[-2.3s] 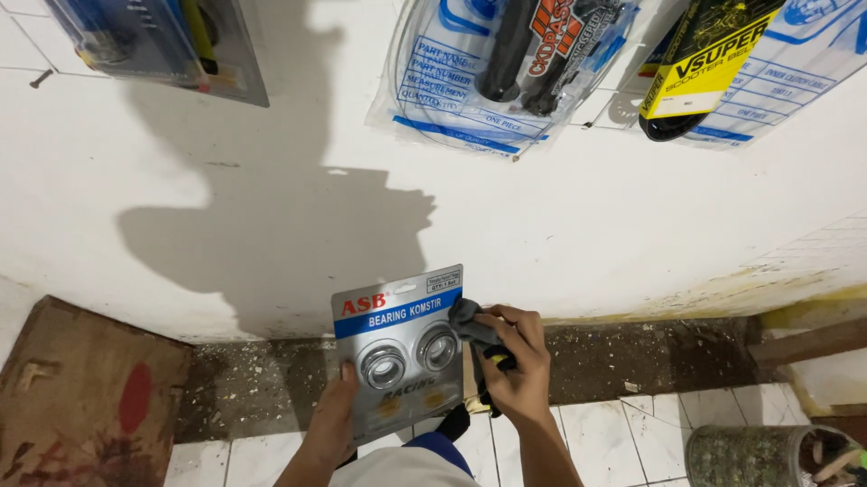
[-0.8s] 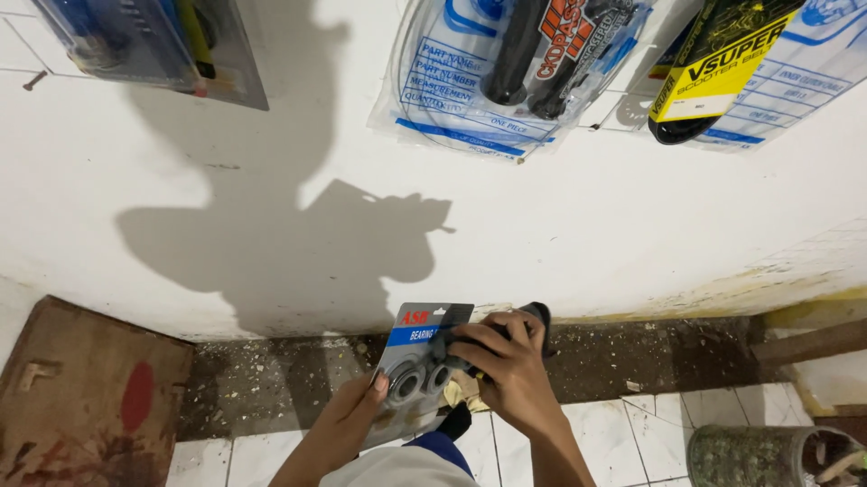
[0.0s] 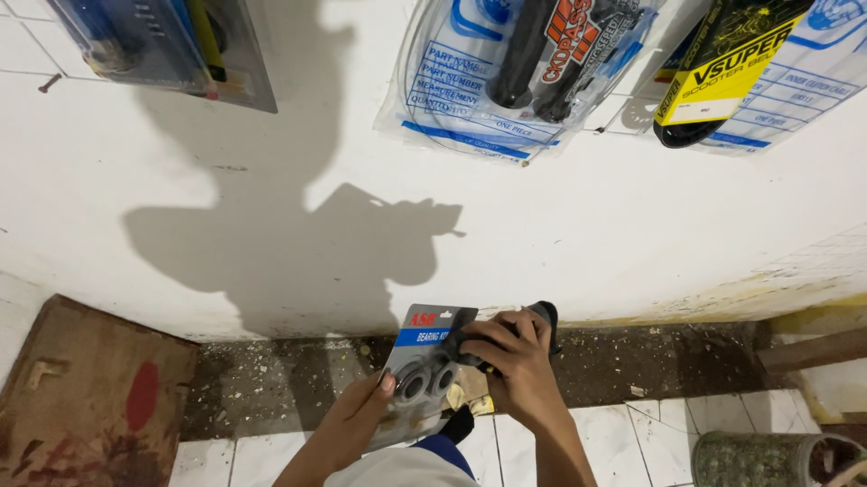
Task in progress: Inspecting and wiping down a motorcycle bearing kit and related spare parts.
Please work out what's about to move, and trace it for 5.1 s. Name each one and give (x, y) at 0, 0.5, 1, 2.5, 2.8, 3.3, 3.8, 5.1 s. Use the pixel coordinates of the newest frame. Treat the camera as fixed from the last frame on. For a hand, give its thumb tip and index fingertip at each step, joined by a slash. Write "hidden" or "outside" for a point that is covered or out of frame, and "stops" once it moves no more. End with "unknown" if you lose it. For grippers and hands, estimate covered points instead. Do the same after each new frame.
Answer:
gray and black wiping cloth: (482, 340) (481, 337) (462, 338) (445, 320) (478, 313) (471, 334) (459, 345) (432, 366)
left hand: (391, 377)/(406, 391) (388, 374)/(405, 384) (398, 376)/(406, 395) (399, 380)/(406, 399) (393, 380)/(403, 398) (380, 375)/(388, 382) (384, 377)/(391, 393) (399, 386)/(404, 400)
right hand: (483, 369)/(464, 352) (479, 368)/(464, 349) (459, 368)/(444, 345) (455, 336)/(442, 311) (486, 338)/(476, 303) (463, 358)/(457, 332) (456, 371)/(442, 348) (437, 390)/(413, 371)

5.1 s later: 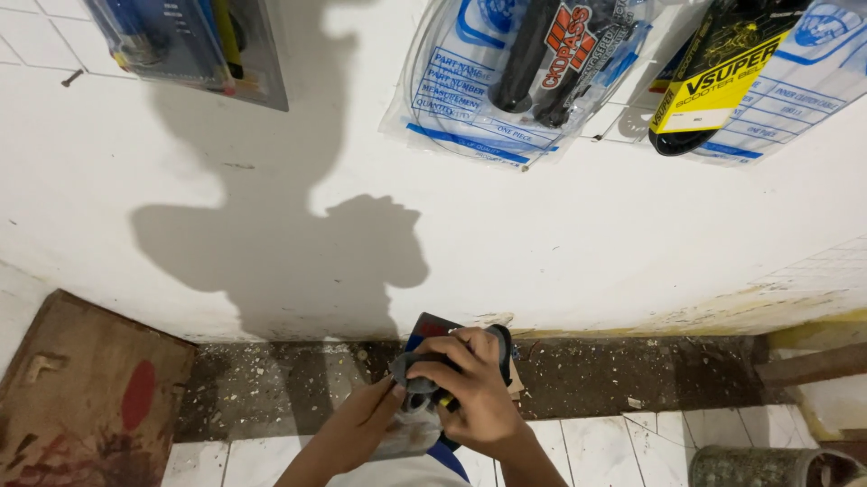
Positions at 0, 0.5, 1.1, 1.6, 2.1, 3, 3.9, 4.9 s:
ASB bearing kit blister pack: (419, 392) (416, 388) (410, 383) (410, 376) (404, 371) (407, 373) (398, 364) (384, 349)
gray and black wiping cloth: (433, 368) (436, 366) (437, 356) (450, 344) (457, 346) (456, 343) (466, 349) (440, 376)
left hand: (400, 388)/(405, 402) (395, 384)/(401, 398) (383, 379)/(388, 394) (376, 381)/(389, 391) (363, 380)/(377, 387) (365, 379)/(376, 387) (345, 368)/(365, 377) (343, 376)/(363, 385)
right hand: (438, 392)/(415, 373) (435, 384)/(421, 362) (440, 375)/(418, 354) (452, 371)/(436, 346) (450, 363)/(439, 341) (457, 360)/(442, 342) (462, 362)/(455, 330) (440, 386)/(433, 351)

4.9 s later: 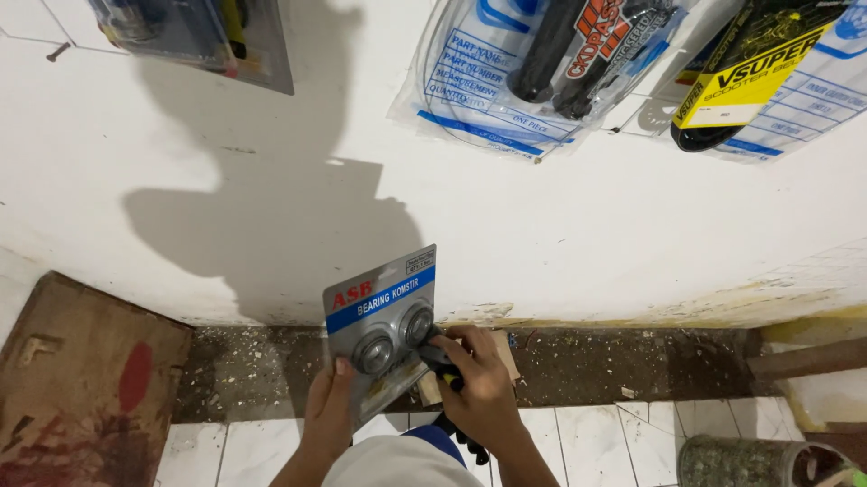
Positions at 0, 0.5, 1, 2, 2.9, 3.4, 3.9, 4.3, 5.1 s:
ASB bearing kit blister pack: (385, 335) (381, 330) (377, 323) (386, 322) (382, 334) (393, 348) (362, 332) (385, 335) (433, 353)
gray and black wiping cloth: (443, 365) (409, 383) (393, 406) (416, 374) (430, 379) (476, 369) (480, 430) (440, 419) (510, 392)
left hand: (342, 361)/(362, 371) (351, 361)/(372, 369) (343, 360)/(369, 358) (354, 351)/(381, 350) (354, 369)/(375, 358) (330, 365)/(363, 351) (300, 348)/(342, 333) (368, 363)/(367, 341) (368, 389)/(381, 377)
right hand: (442, 375)/(437, 340) (412, 405)/(397, 367) (403, 421)/(377, 393) (412, 392)/(408, 346) (430, 393)/(418, 355) (455, 356)/(460, 326) (505, 394)/(471, 365) (465, 387)/(451, 366) (519, 365)/(503, 343)

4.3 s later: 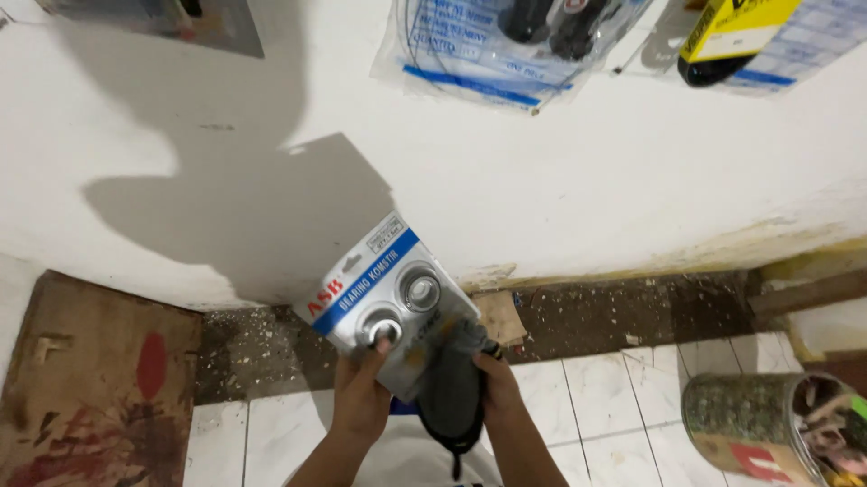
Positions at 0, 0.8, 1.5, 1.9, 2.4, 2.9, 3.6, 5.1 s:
ASB bearing kit blister pack: (392, 310) (441, 323) (425, 347) (392, 319) (373, 316) (374, 324) (377, 321) (394, 329)
gray and black wiping cloth: (454, 387) (521, 355) (534, 348) (527, 333) (504, 337) (493, 329) (494, 325) (491, 317)
left hand: (378, 340)/(374, 318) (380, 364)/(392, 351) (393, 356)/(398, 356) (362, 341)/(368, 337) (350, 338)/(351, 336) (353, 343)/(358, 340) (356, 343)/(365, 340) (369, 354)/(373, 358)
right hand: (477, 354)/(460, 334) (529, 327)/(510, 307) (542, 318)/(525, 303) (542, 306)/(528, 293) (501, 334)/(511, 309) (484, 336)/(504, 309) (486, 334)/(499, 308) (485, 328)/(498, 303)

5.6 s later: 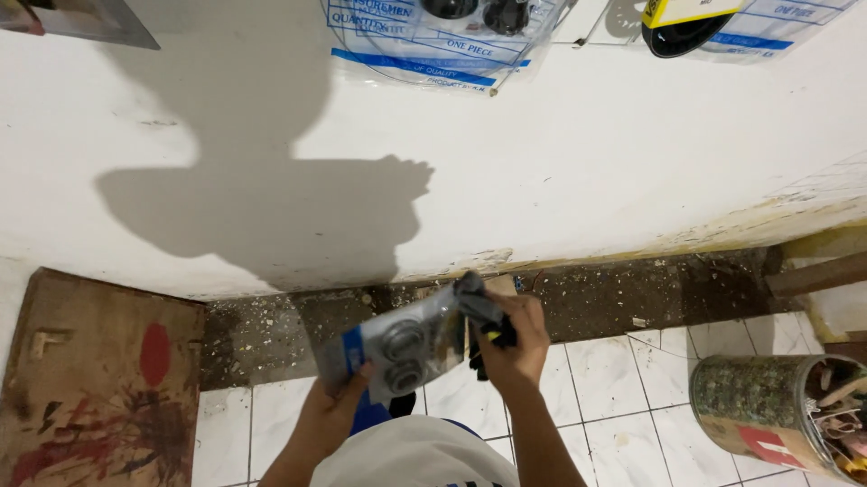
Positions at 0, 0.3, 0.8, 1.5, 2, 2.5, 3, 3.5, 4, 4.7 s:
ASB bearing kit blister pack: (394, 345) (386, 339) (350, 309) (391, 334) (390, 336) (400, 344) (404, 345) (402, 344) (397, 338) (413, 339)
gray and black wiping cloth: (484, 315) (475, 315) (475, 327) (441, 331) (437, 326) (442, 315) (445, 309) (422, 324) (409, 343) (451, 298)
left hand: (363, 371)/(369, 370) (360, 363)/(365, 375) (329, 339)/(338, 333) (381, 365)/(384, 383) (382, 370)/(380, 399) (387, 377)/(387, 398) (391, 373)/(386, 395) (388, 370)/(386, 384) (387, 369)/(395, 367) (394, 368)/(394, 383)
right hand: (476, 321)/(487, 298) (469, 324)/(480, 301) (471, 345)/(480, 315) (443, 337)/(440, 309) (433, 330)/(437, 302) (441, 319)/(444, 292) (454, 322)/(443, 291) (430, 323)/(421, 315) (422, 344)/(399, 336) (460, 308)/(444, 293)

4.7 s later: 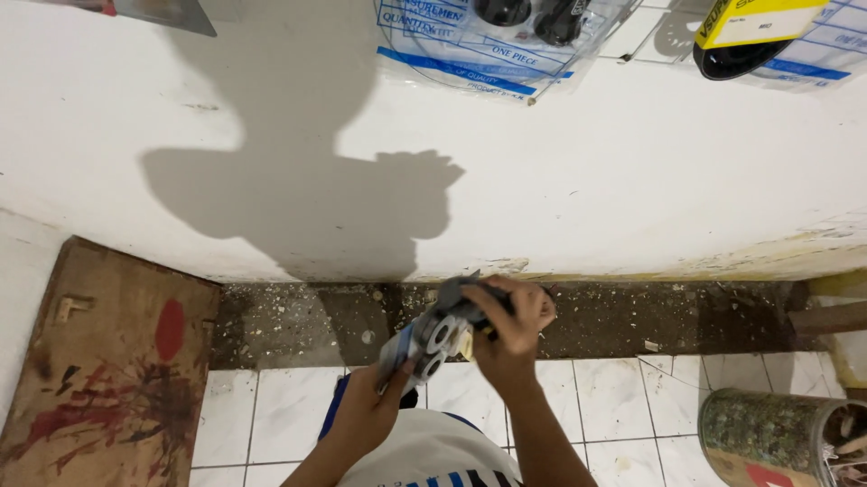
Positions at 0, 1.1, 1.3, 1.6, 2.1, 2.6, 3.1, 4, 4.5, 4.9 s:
ASB bearing kit blister pack: (428, 340) (422, 352) (419, 352) (425, 351) (424, 353) (425, 346) (426, 355) (416, 355) (413, 333) (405, 326)
gray and black wiping cloth: (470, 302) (470, 309) (450, 329) (466, 312) (478, 317) (478, 323) (472, 321) (448, 343) (431, 358) (445, 356)
left hand: (407, 366)/(406, 381) (402, 379)/(398, 404) (407, 374)/(402, 398) (407, 376)/(399, 402) (403, 377)/(405, 383) (400, 377)/(402, 385) (406, 383)/(410, 372) (408, 381)/(408, 390) (399, 369)/(405, 387) (383, 358)/(399, 382)
right hand: (478, 312)/(464, 295) (475, 325)/(462, 303) (451, 336)/(445, 319) (471, 325)/(459, 306) (480, 329)/(470, 307) (487, 334)/(472, 314) (477, 337)/(462, 308) (435, 350)/(434, 334) (431, 376)/(419, 350) (440, 375)/(425, 349)

